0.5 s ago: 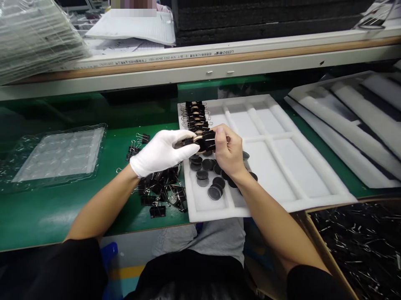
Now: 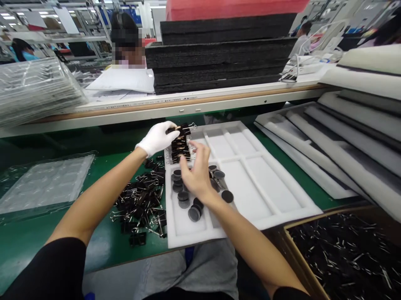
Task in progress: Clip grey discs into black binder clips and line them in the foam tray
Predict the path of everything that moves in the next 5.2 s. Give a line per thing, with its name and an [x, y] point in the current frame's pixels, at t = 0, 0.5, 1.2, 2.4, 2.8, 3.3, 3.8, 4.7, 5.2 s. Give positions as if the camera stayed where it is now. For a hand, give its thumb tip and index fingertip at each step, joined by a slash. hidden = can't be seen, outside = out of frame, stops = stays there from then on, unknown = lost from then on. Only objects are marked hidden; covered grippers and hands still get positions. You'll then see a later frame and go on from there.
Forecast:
disc clamped in black binder clips: [180, 132] [199, 127] [196, 129] [191, 134] stops
left hand: [179, 132]/[179, 131] [198, 130]/[197, 127] [196, 131]/[193, 130] [81, 181]/[85, 182] [119, 169]/[129, 162] [135, 160]/[132, 169] [130, 158]/[139, 160] [129, 158]/[137, 165] [128, 157]/[135, 165]
right hand: [184, 157]/[188, 142] [179, 162]/[177, 149] [179, 163]/[176, 152] [180, 179]/[181, 176] [180, 180]/[179, 174] stops

